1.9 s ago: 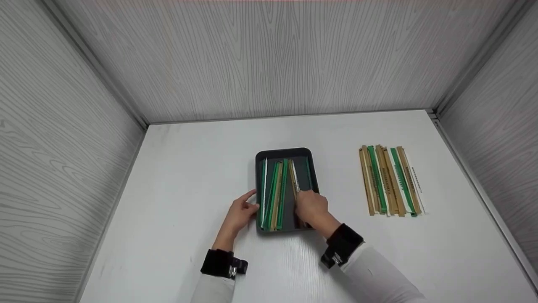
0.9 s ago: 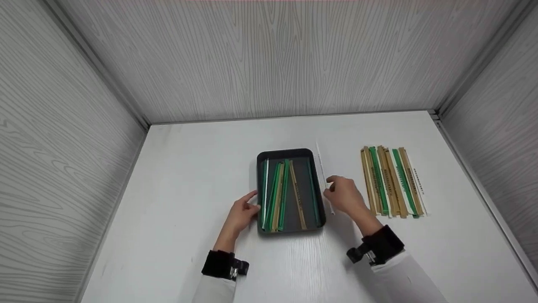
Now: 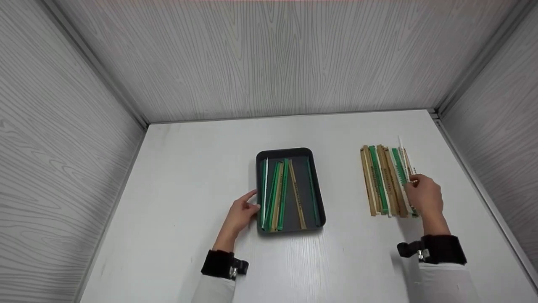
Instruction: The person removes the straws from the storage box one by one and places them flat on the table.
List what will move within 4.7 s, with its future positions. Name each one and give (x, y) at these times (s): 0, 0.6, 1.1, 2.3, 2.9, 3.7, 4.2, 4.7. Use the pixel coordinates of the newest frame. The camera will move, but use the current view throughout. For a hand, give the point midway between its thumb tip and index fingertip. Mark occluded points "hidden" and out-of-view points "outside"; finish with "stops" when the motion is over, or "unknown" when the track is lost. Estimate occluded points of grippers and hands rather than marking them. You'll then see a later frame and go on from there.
white wrapped straw: (408, 171) (427, 183) (420, 180) stops
brown paper-wrapped straw: (298, 194) (298, 194) (298, 194) (296, 193) (297, 192) (294, 190) (306, 174) hidden
right hand: (404, 177) (428, 188) (421, 181) (297, 202) (295, 204) (295, 205) (310, 190) unknown

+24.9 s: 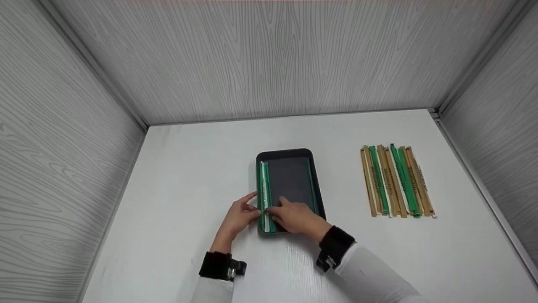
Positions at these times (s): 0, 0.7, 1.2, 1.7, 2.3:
green wrapped straw: (270, 196) (280, 192) (281, 193) (304, 170) hidden
white wrapped straw: (266, 196) (279, 196) stops
right hand: (266, 210) (284, 205) (285, 201) (309, 182) unknown

